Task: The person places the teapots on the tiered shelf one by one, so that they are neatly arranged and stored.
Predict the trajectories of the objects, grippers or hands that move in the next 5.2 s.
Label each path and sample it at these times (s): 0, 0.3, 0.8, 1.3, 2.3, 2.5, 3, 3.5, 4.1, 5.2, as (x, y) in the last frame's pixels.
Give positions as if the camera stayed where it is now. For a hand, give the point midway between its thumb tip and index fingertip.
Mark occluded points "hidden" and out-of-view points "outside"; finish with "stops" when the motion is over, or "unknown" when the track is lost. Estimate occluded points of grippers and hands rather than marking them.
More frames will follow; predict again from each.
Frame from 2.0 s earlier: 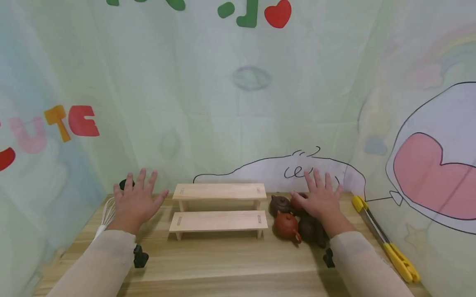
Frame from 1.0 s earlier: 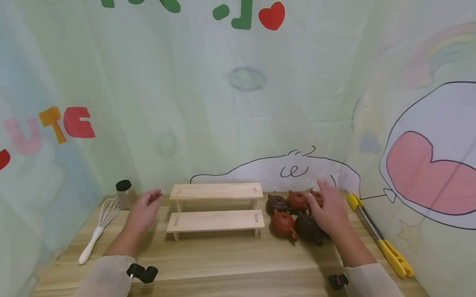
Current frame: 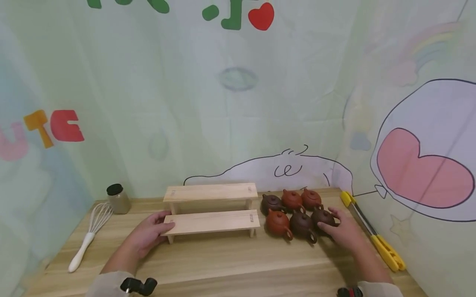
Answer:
dark brown clay teapot: (323, 219) (323, 219) (323, 219) (319, 208) (219, 196) (206, 190) (191, 184) stops
right hand: (313, 212) (312, 216) (313, 216) (307, 205) (210, 194) (197, 187) (182, 181) (180, 182) (199, 185) (281, 203)

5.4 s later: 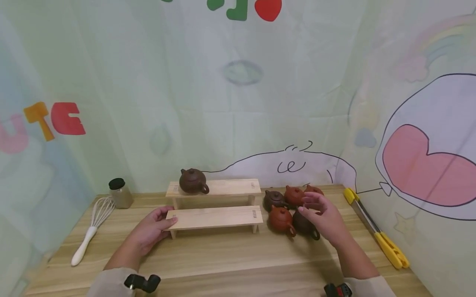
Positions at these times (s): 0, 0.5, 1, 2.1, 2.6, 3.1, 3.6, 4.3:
dark brown clay teapot: (303, 223) (303, 223) (304, 220) (305, 219) (297, 208) (256, 193) (229, 182) (222, 179)
right hand: (291, 199) (294, 206) (293, 215) (293, 216) (286, 203) (247, 189) (219, 178) (210, 176)

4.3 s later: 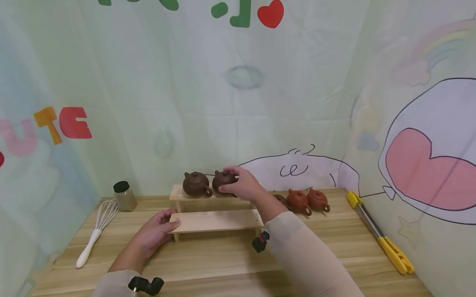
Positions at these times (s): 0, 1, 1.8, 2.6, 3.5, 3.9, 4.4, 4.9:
red clay teapot: (282, 225) (282, 225) (282, 225) (282, 222) (274, 202) (259, 186) (251, 183) (250, 183)
right hand: (213, 179) (254, 200) (275, 211) (273, 219) (265, 199) (249, 184) (240, 179) (240, 178)

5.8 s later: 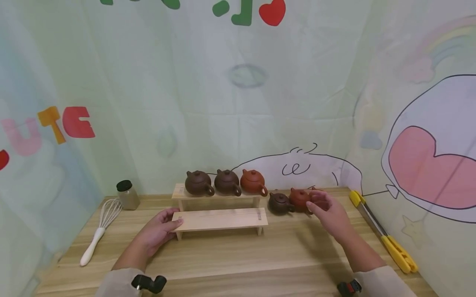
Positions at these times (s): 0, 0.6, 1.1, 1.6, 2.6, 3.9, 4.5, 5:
red clay teapot: (320, 198) (320, 198) (320, 198) (322, 197) (297, 212) (208, 220) (198, 216) (198, 216)
right hand: (298, 195) (313, 193) (309, 194) (311, 194) (287, 208) (199, 216) (188, 212) (193, 211)

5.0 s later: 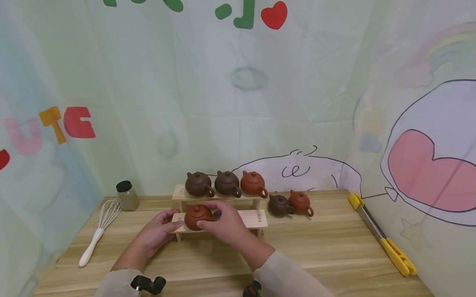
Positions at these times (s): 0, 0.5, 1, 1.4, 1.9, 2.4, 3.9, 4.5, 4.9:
red clay teapot: (299, 202) (299, 202) (299, 202) (299, 202) (299, 201) (299, 201) (281, 214) (248, 216) (231, 217)
right hand: (193, 212) (224, 215) (267, 213) (290, 204) (293, 197) (290, 197) (271, 211) (239, 213) (222, 213)

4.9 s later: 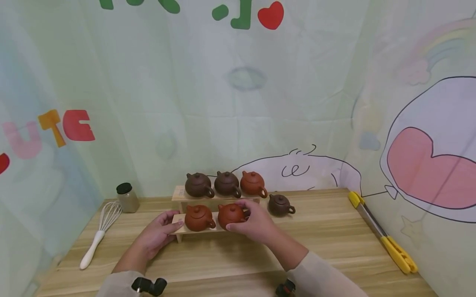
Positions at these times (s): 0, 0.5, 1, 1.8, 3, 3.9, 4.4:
dark brown textured teapot: (279, 205) (279, 205) (279, 205) (279, 205) (279, 204) (273, 214) (259, 216)
right hand: (222, 213) (219, 211) (231, 210) (277, 203) (269, 200) (264, 210) (250, 212)

